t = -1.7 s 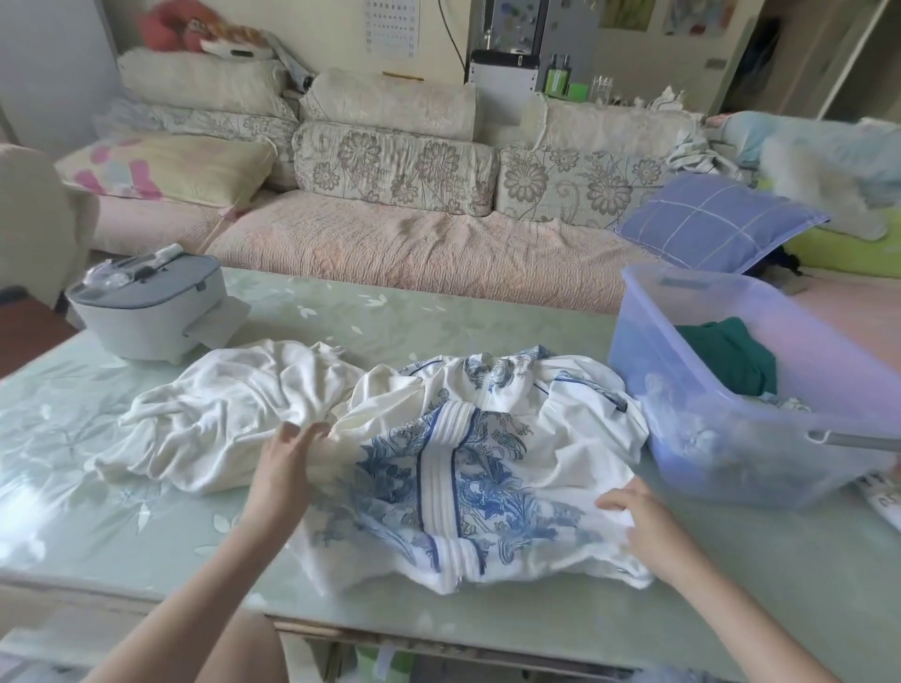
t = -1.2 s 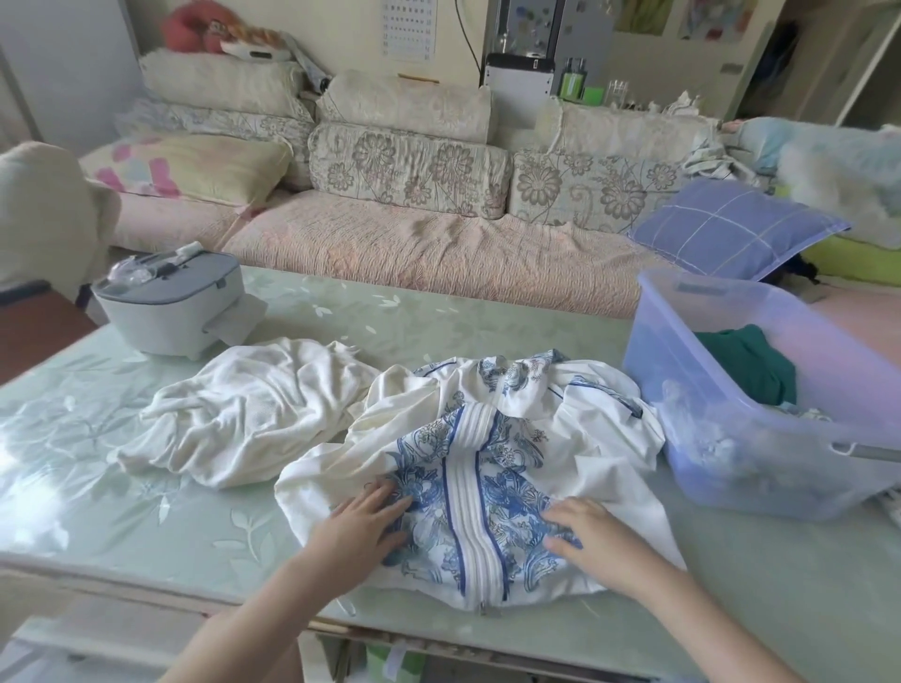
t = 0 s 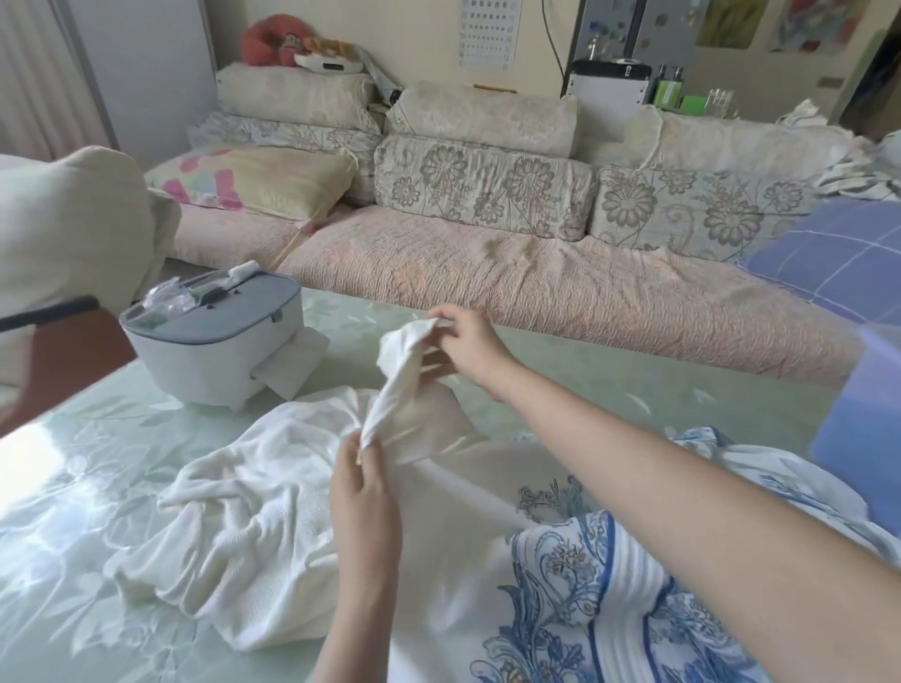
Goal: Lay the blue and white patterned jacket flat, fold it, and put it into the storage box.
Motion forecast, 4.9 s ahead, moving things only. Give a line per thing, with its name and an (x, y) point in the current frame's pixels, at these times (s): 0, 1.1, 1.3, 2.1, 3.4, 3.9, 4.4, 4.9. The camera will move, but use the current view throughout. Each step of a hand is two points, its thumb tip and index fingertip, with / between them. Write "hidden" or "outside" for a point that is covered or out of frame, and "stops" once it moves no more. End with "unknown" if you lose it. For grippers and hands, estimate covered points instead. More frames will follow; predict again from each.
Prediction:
blue and white patterned jacket: (619, 577) (579, 545) (583, 540) (576, 549) (575, 530) (570, 529) (579, 526) (594, 517)
left hand: (366, 435)/(390, 433) (343, 454)/(299, 420) (378, 475)/(272, 428) (524, 530)/(516, 494) (539, 582)/(506, 540) (579, 604)/(555, 528) (574, 583)/(558, 520) (695, 411)/(726, 400)
right hand: (434, 335)/(419, 327) (451, 343)/(445, 339) (450, 414)/(454, 387) (560, 466)/(545, 401) (668, 437)/(687, 447) (655, 441)/(675, 440) (715, 456)/(723, 447) (778, 620)/(819, 619)

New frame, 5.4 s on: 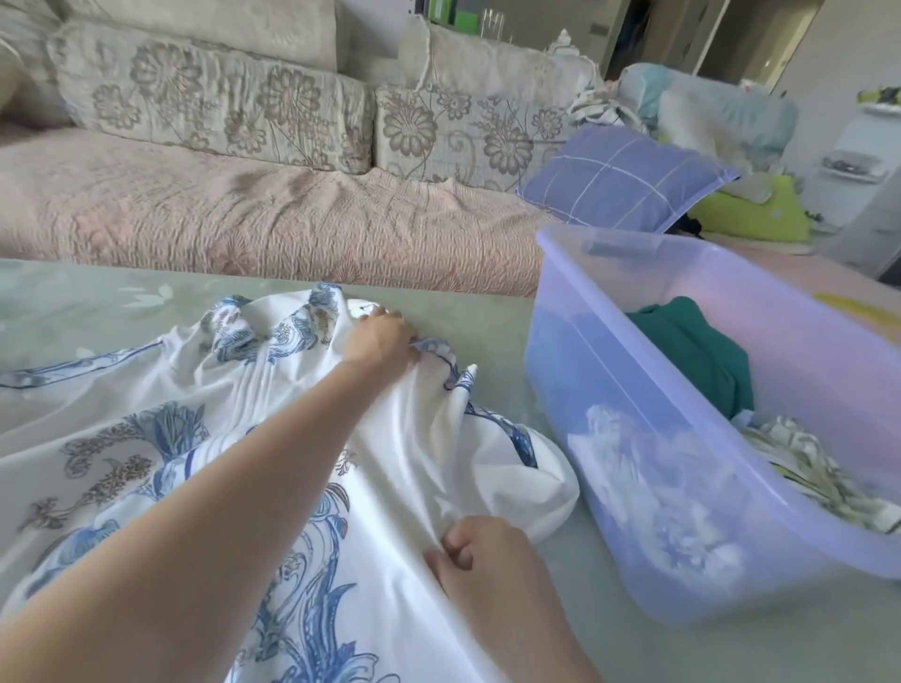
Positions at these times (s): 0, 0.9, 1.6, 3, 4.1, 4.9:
blue and white patterned jacket: (232, 500) (241, 522) (290, 552) outside outside outside
left hand: (415, 338)/(405, 333) (401, 338)/(398, 320) (384, 538)/(376, 460) unknown
right hand: (426, 546)/(460, 570) (466, 550)/(501, 576) (479, 392)/(489, 372) outside outside outside

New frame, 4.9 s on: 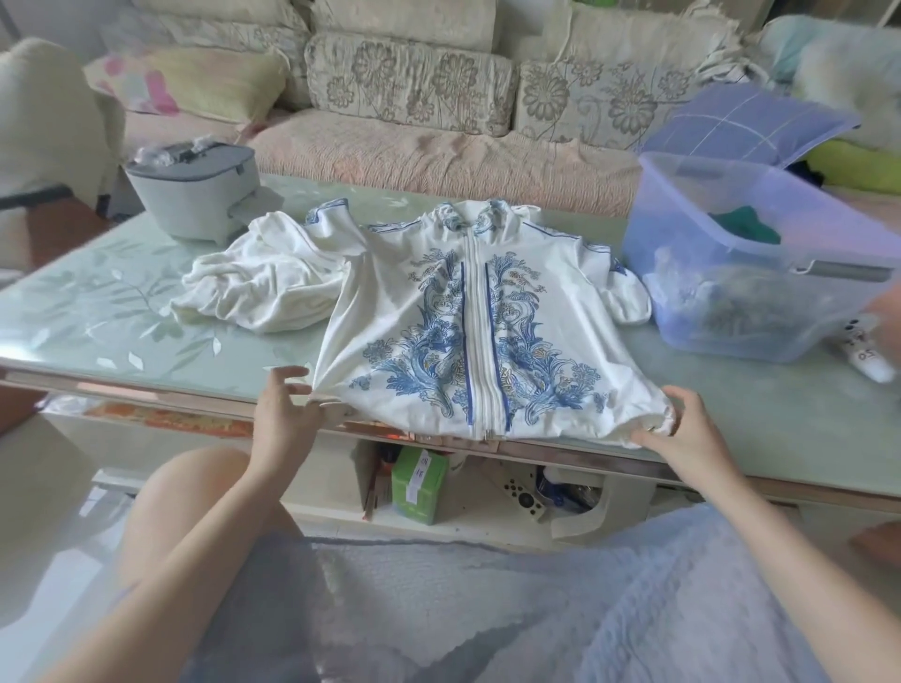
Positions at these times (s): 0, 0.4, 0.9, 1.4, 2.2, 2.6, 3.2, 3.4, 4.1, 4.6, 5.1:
blue and white patterned jacket: (476, 317) (463, 316) (464, 323) (464, 326) (463, 327) (461, 321) (458, 323) (457, 322) (447, 314) (458, 309) (467, 310)
left hand: (319, 399)/(307, 375) (276, 361)/(296, 353) (324, 406)/(348, 401) (326, 383)/(343, 377) (317, 356)/(328, 339) (332, 321)/(339, 311) (324, 300)/(321, 315) (313, 298)/(308, 315) (295, 294)/(303, 304) (420, 298)/(406, 275) (422, 294)/(408, 294)
right hand: (629, 432)/(660, 391) (667, 420)/(655, 371) (612, 480)/(617, 388) (604, 425)/(591, 409) (588, 398)/(578, 377) (432, 359)/(431, 343) (320, 256)/(351, 265) (336, 257)/(352, 261) (337, 291)/(347, 256) (444, 295)/(449, 272) (399, 221)/(398, 225)

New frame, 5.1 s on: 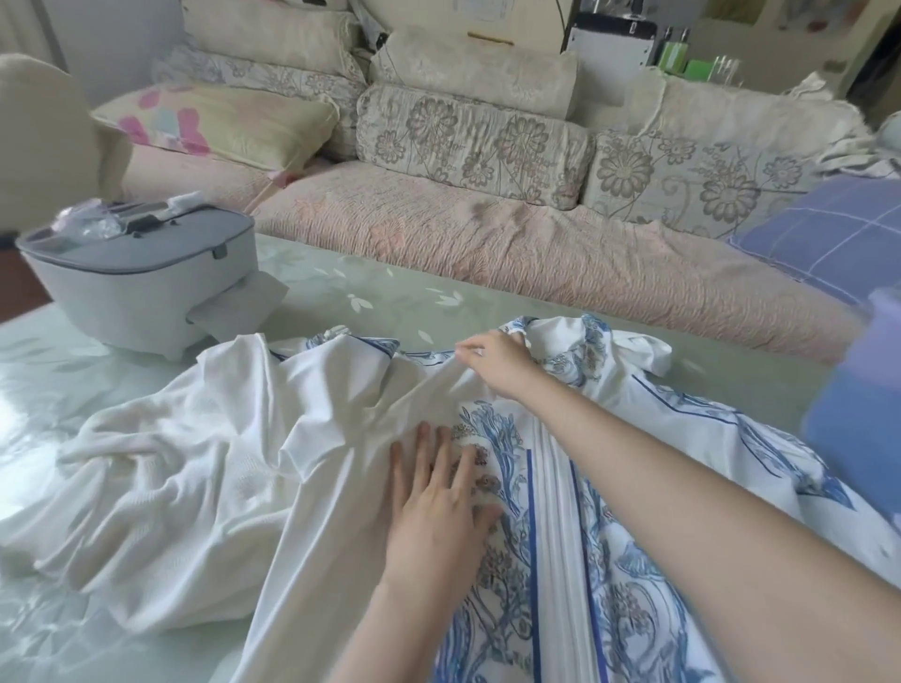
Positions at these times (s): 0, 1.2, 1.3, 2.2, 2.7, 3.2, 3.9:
blue and white patterned jacket: (563, 535) (555, 540) (552, 541) (556, 552) (555, 569) (549, 588) (572, 623)
left hand: (488, 507)/(459, 482) (474, 487)/(454, 455) (477, 486)/(455, 453) (476, 490)/(457, 456) (478, 491)/(459, 455) (463, 430)/(468, 436) (554, 551)/(536, 577)
right hand: (455, 348)/(452, 348) (542, 313)/(548, 304) (566, 320)/(596, 308) (601, 498)/(597, 489) (507, 366)/(531, 374) outside (598, 588)/(584, 592)

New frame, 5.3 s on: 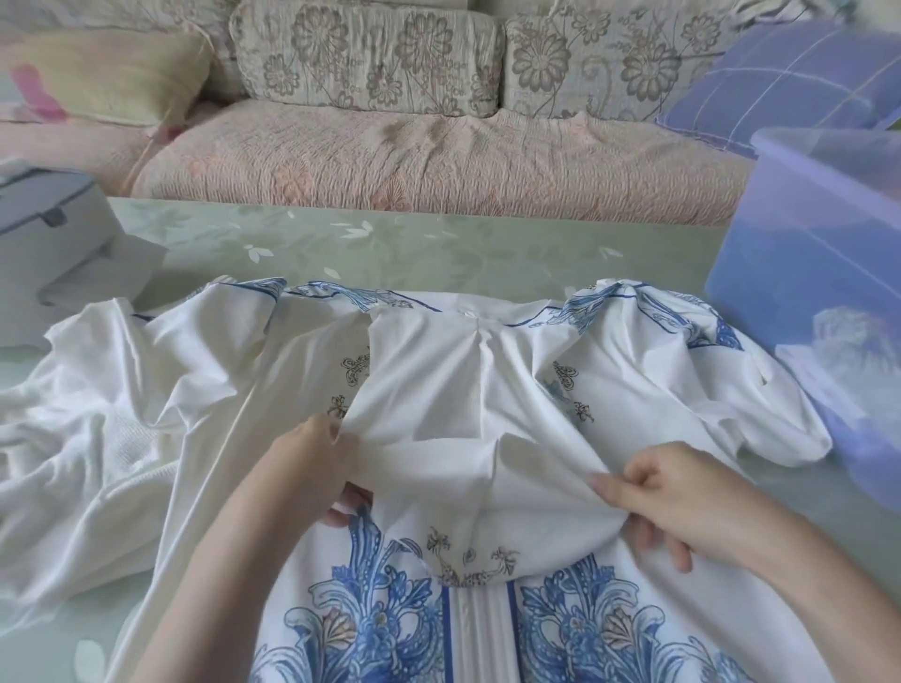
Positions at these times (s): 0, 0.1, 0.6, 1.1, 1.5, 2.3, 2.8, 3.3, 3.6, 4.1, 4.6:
left hand: (351, 432)/(351, 447) (404, 424)/(358, 439) (394, 431)/(357, 401) (472, 455)/(496, 438) (434, 437)/(447, 406) (489, 447)/(470, 380) (525, 469)/(499, 374) (430, 399)/(426, 352) (375, 415)/(385, 381) (432, 419)/(426, 367) (529, 410)/(527, 389)
right hand: (579, 470)/(630, 513) (591, 434)/(633, 476) (456, 636)/(484, 597) (480, 621)/(496, 601) (512, 526)/(533, 492) (567, 345)/(588, 373) (582, 310)/(578, 307) (518, 470)/(511, 389) (499, 548)/(468, 522) (514, 630)/(501, 586) (787, 412)/(771, 396)

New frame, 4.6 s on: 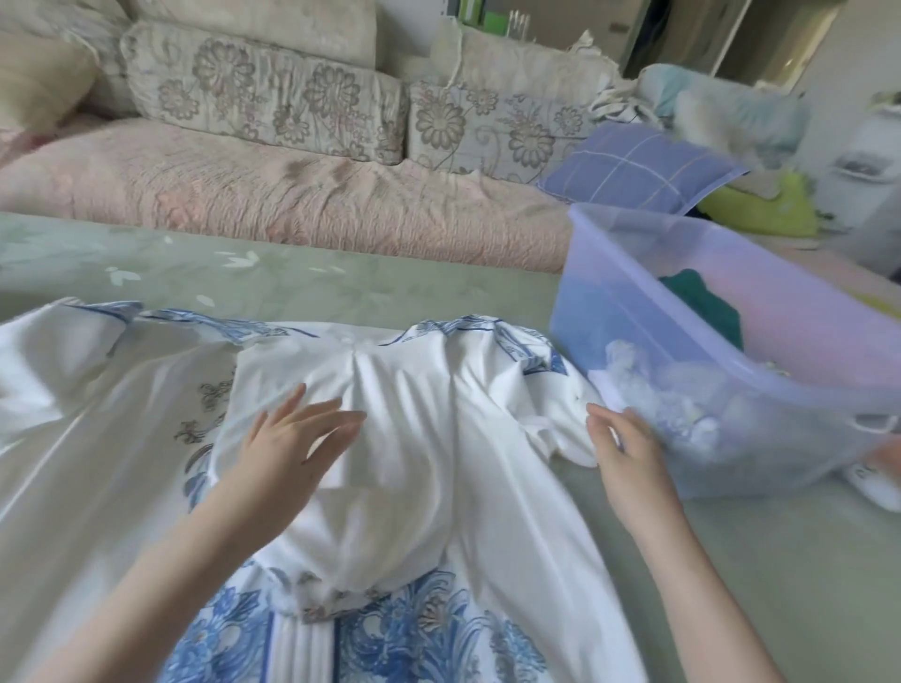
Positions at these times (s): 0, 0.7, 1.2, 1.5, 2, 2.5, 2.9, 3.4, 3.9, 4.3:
blue and white patterned jacket: (324, 514) (346, 508) (335, 486) (345, 483) (355, 481) (356, 481) (363, 480) (342, 493) (334, 511) (335, 510)
left hand: (365, 423)/(375, 407) (525, 431)/(519, 413) (500, 345)/(512, 334) (513, 354)/(515, 342) (491, 321)/(502, 313) (563, 400)/(526, 379) (493, 307)/(508, 313) (361, 285)/(357, 282) (225, 406)/(254, 392) (256, 376)/(250, 381)
right hand: (583, 421)/(577, 410) (604, 440)/(605, 410) (598, 417)/(587, 407) (595, 428)/(582, 415) (622, 414)/(614, 378) (497, 481)/(487, 487) (494, 490)/(473, 445) (491, 497)/(472, 438) (504, 492)/(497, 428) (499, 476)/(482, 445)

